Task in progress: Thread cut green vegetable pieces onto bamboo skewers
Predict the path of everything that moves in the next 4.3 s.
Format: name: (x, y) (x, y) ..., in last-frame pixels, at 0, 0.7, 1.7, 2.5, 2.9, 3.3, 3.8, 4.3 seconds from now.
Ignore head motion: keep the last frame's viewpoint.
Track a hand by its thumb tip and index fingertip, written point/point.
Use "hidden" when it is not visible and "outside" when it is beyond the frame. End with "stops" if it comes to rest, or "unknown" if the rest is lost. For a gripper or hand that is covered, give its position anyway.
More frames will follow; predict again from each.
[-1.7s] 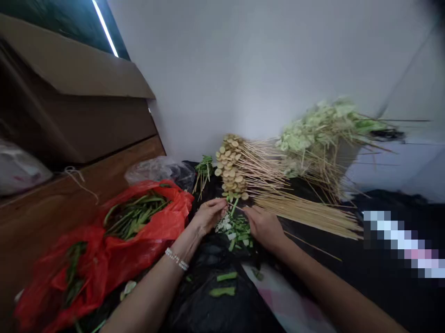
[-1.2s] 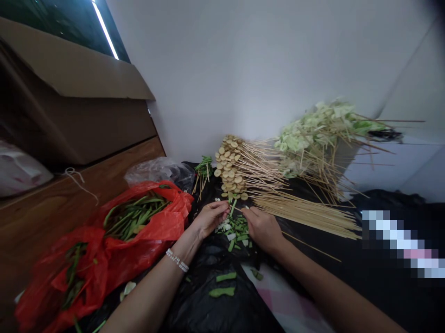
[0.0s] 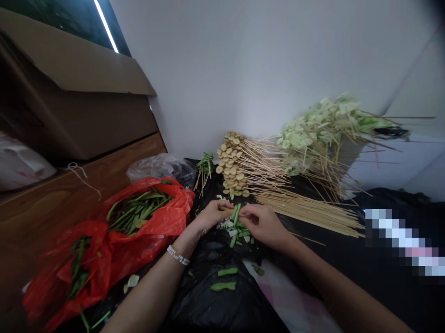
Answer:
bamboo skewer: (275, 226) (265, 253) (273, 225) (282, 227) (284, 226) (284, 228) (285, 231) (283, 233)
cut green bean piece: (238, 214) (222, 272) (240, 206) (242, 204) (242, 204) (241, 205) (241, 208) (240, 210)
slim cut green bean piece: (227, 272) (230, 274) (233, 207) (227, 202) (227, 196) (228, 198) (238, 206) (237, 208)
wide cut green bean piece: (223, 286) hidden hidden (222, 211) (222, 209) (222, 211) (222, 212) (225, 214)
left hand: (238, 213)/(236, 211) (233, 203)/(231, 203) (239, 212)/(239, 210) (228, 200)/(228, 197) (226, 199)/(225, 196) (226, 201)/(225, 197) (228, 203)/(227, 199) (233, 207)/(232, 203)
right hand: (243, 218)/(239, 221) (235, 281)/(228, 269) (246, 213)/(242, 210) (249, 209)/(243, 209) (250, 210)/(243, 207) (250, 211)/(244, 209) (251, 216)/(243, 211) (250, 215)/(243, 214)

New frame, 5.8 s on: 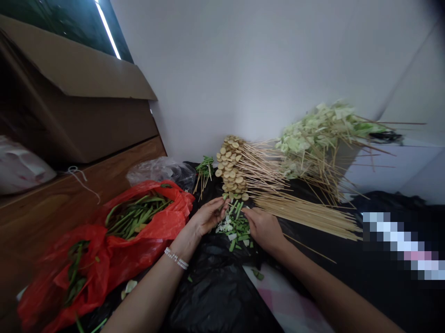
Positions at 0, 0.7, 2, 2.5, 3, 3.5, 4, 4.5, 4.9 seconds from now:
left hand: (224, 202)/(225, 198) (225, 203)/(227, 198) (223, 201)/(223, 197) (225, 203)/(224, 199) (227, 205)/(226, 201) (229, 207)/(228, 202) (232, 209)/(231, 204) (221, 203)/(219, 205) (221, 219)/(219, 219)

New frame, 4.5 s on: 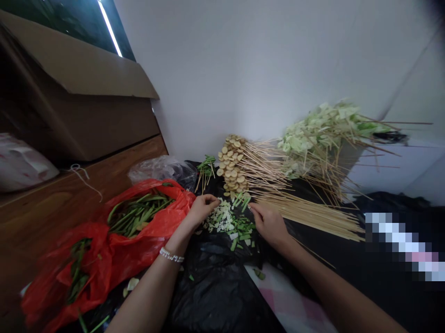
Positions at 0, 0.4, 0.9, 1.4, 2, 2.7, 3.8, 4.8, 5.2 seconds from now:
left hand: (223, 203)/(220, 204) (222, 218)/(220, 218) (227, 211)/(226, 205) (227, 200)/(225, 198) (227, 201)/(225, 199) (232, 204)/(229, 202) (238, 214)/(238, 214) (226, 201)/(227, 197) (227, 202)/(227, 197)

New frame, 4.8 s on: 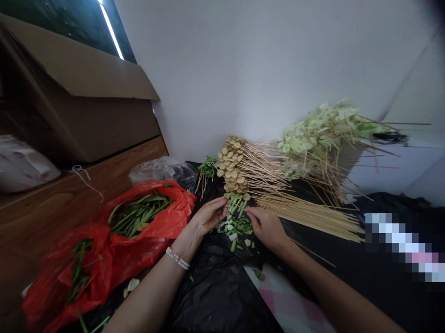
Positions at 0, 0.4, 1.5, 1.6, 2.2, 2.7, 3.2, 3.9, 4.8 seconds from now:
cut green bean piece: (242, 208) (242, 209) (241, 212) (241, 212) (247, 202) (250, 199) (249, 199) (246, 203) (241, 208)
left hand: (226, 201)/(227, 197) (227, 203)/(227, 198) (233, 204)/(231, 203) (234, 203)/(232, 204) (234, 206)/(231, 205) (235, 250)/(234, 246) (239, 248)/(237, 242) (227, 203)/(226, 199) (228, 201)/(227, 199)
right hand: (249, 214)/(242, 213) (249, 215)/(243, 213) (249, 217)/(241, 217) (249, 217)/(241, 216) (255, 210)/(247, 206) (257, 206)/(249, 203) (257, 206)/(250, 203) (253, 210)/(246, 207) (249, 215)/(242, 212)

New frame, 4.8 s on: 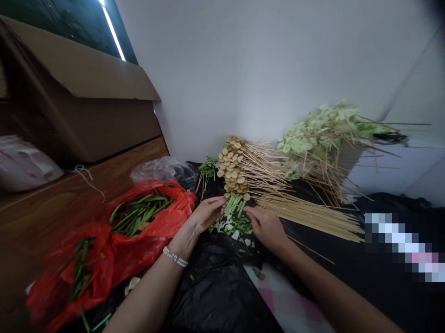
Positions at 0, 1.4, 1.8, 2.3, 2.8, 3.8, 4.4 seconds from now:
bamboo skewer: (280, 230) (271, 231) stops
left hand: (228, 200)/(227, 199) (234, 203)/(232, 204) (237, 205)/(233, 205) (230, 199)/(229, 201) (234, 203)/(231, 205) (230, 201)/(229, 199) (228, 199)/(227, 198)

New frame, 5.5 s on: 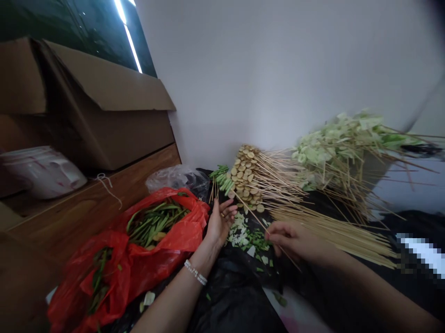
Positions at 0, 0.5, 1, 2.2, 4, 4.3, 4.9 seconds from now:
bamboo skewer: (257, 219) (217, 186) (217, 196) stops
red plastic bag: (133, 257) (133, 257) (133, 257) (137, 268) (146, 267) stops
bunch of green beans: (155, 224) (155, 224) (155, 224) (155, 224) (143, 224) (132, 218) (169, 185)
right hand: (267, 238)/(266, 243) (218, 189)/(217, 193) (239, 197)/(232, 197) (190, 259)/(190, 257) (190, 259)/(190, 258) (192, 260)/(192, 258) (243, 238)/(235, 221)

